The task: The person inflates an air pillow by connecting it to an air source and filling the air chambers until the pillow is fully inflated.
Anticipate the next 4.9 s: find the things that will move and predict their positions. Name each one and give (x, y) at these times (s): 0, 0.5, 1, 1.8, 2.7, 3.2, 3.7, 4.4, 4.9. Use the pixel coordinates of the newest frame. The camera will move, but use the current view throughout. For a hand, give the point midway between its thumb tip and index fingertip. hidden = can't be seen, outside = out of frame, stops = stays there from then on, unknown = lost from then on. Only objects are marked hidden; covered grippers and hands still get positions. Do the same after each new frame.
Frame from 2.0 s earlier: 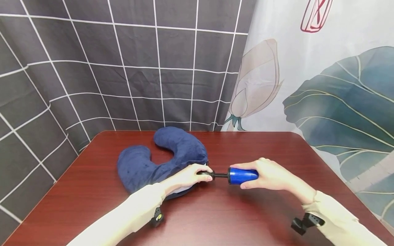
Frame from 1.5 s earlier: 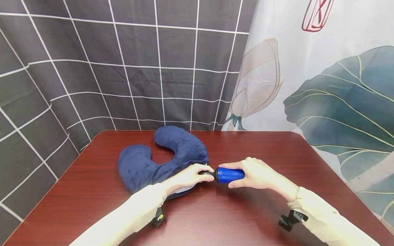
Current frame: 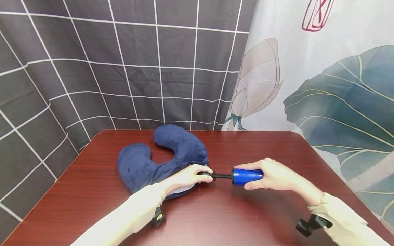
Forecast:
blue hand air pump: (241, 177) (227, 177) (243, 177) (246, 178) (239, 177) (258, 179) (236, 177) (240, 177) (258, 177)
right hand: (244, 179) (227, 179) (247, 179) (249, 179) (242, 180) (264, 180) (238, 179) (243, 178) (264, 179)

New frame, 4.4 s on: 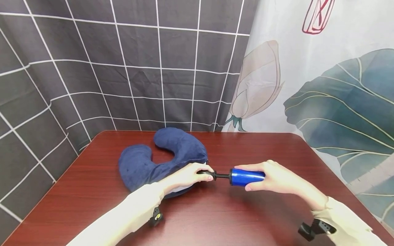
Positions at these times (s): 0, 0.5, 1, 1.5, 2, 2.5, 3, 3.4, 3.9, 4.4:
blue hand air pump: (240, 178) (258, 179) (235, 174) (227, 175) (248, 176) (255, 175) (225, 171) (226, 167) (248, 167) (248, 166)
left hand: (216, 178) (216, 178) (216, 177) (216, 177) (215, 177) (213, 175) (213, 173) (212, 170) stops
right hand: (244, 179) (264, 181) (237, 176) (229, 177) (252, 178) (258, 177) (226, 173) (228, 170) (253, 168) (252, 168)

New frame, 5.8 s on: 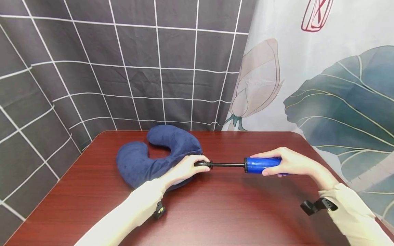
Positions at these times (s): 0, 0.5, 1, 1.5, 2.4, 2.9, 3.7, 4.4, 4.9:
blue hand air pump: (254, 165) (235, 163) (225, 164) (242, 167) (230, 164) (226, 166) (254, 168) (226, 165) (231, 165)
right hand: (260, 166) (238, 165) (226, 166) (247, 169) (232, 165) (229, 167) (262, 168) (227, 166) (235, 167)

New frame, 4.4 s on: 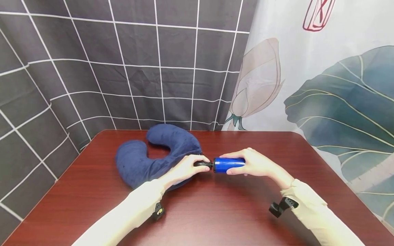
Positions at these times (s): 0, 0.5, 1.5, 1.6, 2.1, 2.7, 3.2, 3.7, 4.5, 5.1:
blue hand air pump: (226, 165) (231, 165) (252, 165) (251, 164) (227, 163) (223, 165) (237, 165) (254, 165) (223, 164) (243, 167)
right hand: (227, 166) (235, 167) (261, 166) (258, 165) (230, 165) (223, 168) (240, 168) (259, 167) (223, 166) (248, 168)

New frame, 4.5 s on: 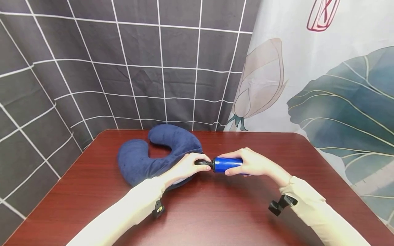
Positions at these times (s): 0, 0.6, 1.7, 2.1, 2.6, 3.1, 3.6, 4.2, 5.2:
blue hand air pump: (225, 165) (246, 168) (229, 165) (226, 166) (250, 166) (250, 165) (228, 164) (239, 166) (237, 163)
right hand: (225, 167) (250, 170) (230, 167) (229, 167) (256, 168) (255, 167) (230, 165) (244, 168) (241, 165)

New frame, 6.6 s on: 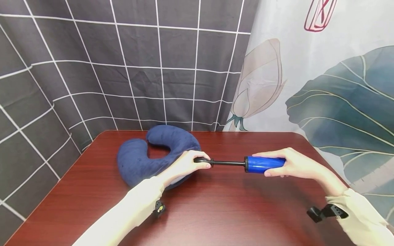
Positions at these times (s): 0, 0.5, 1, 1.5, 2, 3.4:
blue hand air pump: (255, 165) (248, 163) (225, 162) (237, 162) (256, 165) (227, 161)
right hand: (263, 166) (254, 164) (228, 163) (243, 164) (265, 167) (231, 163)

